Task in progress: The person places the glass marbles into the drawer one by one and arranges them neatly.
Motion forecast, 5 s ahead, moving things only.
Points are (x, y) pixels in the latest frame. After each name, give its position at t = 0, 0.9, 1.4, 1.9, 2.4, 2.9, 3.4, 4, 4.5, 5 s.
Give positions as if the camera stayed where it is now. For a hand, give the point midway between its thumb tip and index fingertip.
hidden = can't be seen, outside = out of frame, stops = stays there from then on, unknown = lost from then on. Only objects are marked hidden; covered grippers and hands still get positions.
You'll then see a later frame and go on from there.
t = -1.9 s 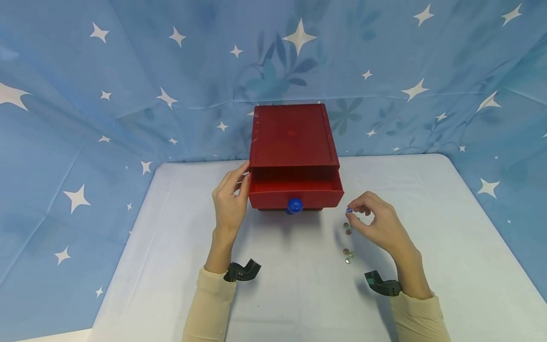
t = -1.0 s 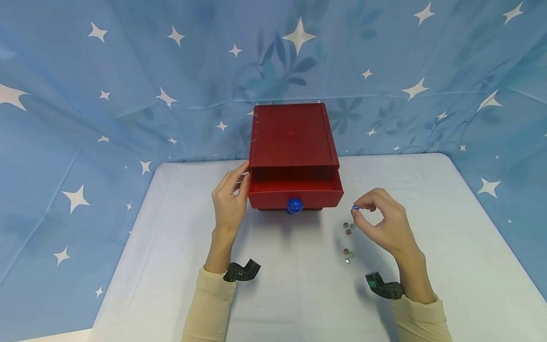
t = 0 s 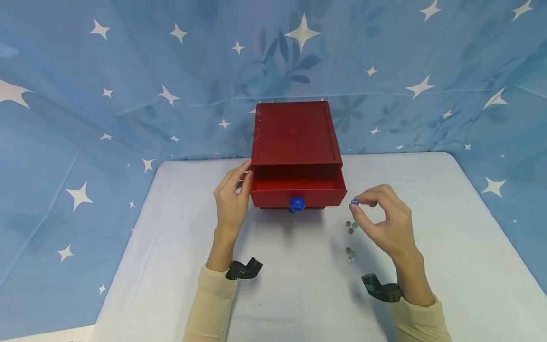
dark blue glass marble: (355, 202) (341, 185) (336, 179) hidden hidden hidden hidden hidden hidden hidden
right hand: (360, 204) (347, 188) (341, 182) (340, 182) (341, 183) (344, 184) (347, 185) (353, 189) (352, 193) (353, 195)

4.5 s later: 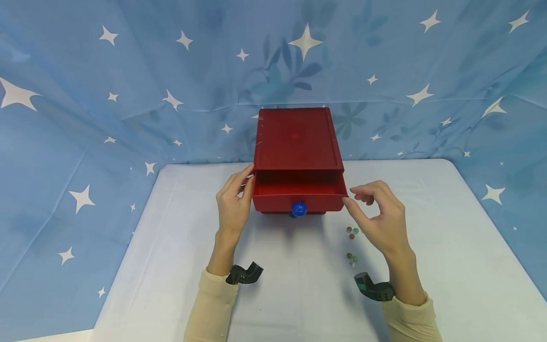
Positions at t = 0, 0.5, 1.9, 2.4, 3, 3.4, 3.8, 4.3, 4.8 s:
right hand: (353, 197) (354, 200) (357, 204) (357, 205) (358, 207) (357, 211) (357, 215) (355, 222) (355, 229)

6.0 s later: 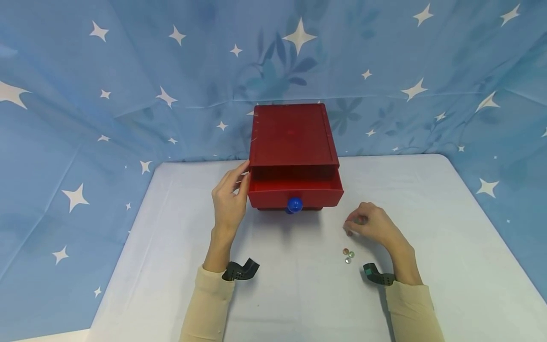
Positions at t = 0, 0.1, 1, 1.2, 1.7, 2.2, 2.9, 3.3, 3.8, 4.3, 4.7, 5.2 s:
amber glass marble: (345, 226) (345, 225) (350, 216) (353, 214) (357, 209) (359, 208) (360, 202) (360, 200) (361, 198) (354, 192) (343, 184) (337, 176)
right hand: (353, 225) (353, 224) (358, 217) (359, 215) (362, 210) (364, 209) (366, 203) (366, 202) (368, 201) (361, 194) (349, 188) (343, 179)

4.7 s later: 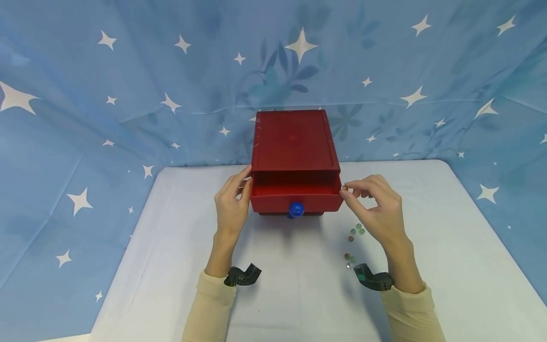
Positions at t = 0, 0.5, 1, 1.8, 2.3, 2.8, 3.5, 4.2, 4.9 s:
right hand: (350, 192) (344, 184) (343, 183) (353, 184) (357, 186) (360, 191) (362, 199) (364, 204) (368, 208)

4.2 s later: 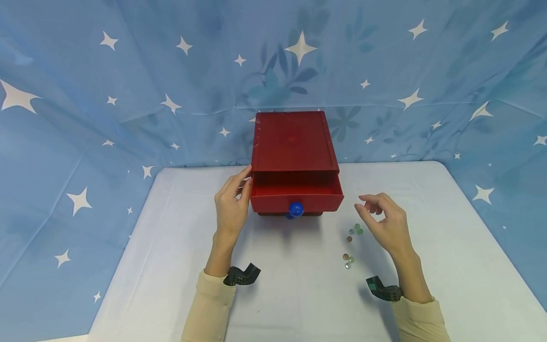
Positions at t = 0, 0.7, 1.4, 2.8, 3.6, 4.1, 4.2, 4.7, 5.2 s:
right hand: (363, 204) (367, 208) (365, 215) (363, 226) (362, 228) (363, 226) (363, 225) (363, 223) (364, 221)

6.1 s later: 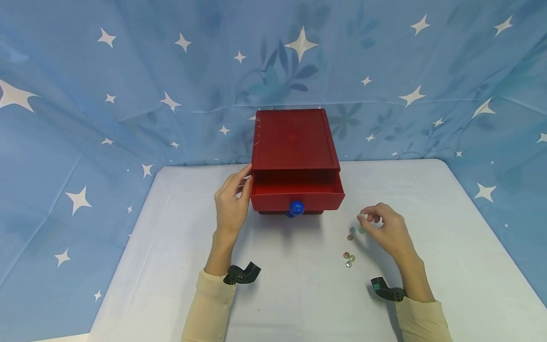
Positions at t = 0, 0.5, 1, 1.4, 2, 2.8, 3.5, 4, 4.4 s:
pale green glass marble: (359, 217) (360, 214) (362, 213) (362, 212) (362, 210) (362, 198) (349, 188) (340, 181) hidden
right hand: (366, 217) (367, 216) (369, 215) (367, 214) (367, 212) (367, 201) (354, 189) (345, 184) (345, 184)

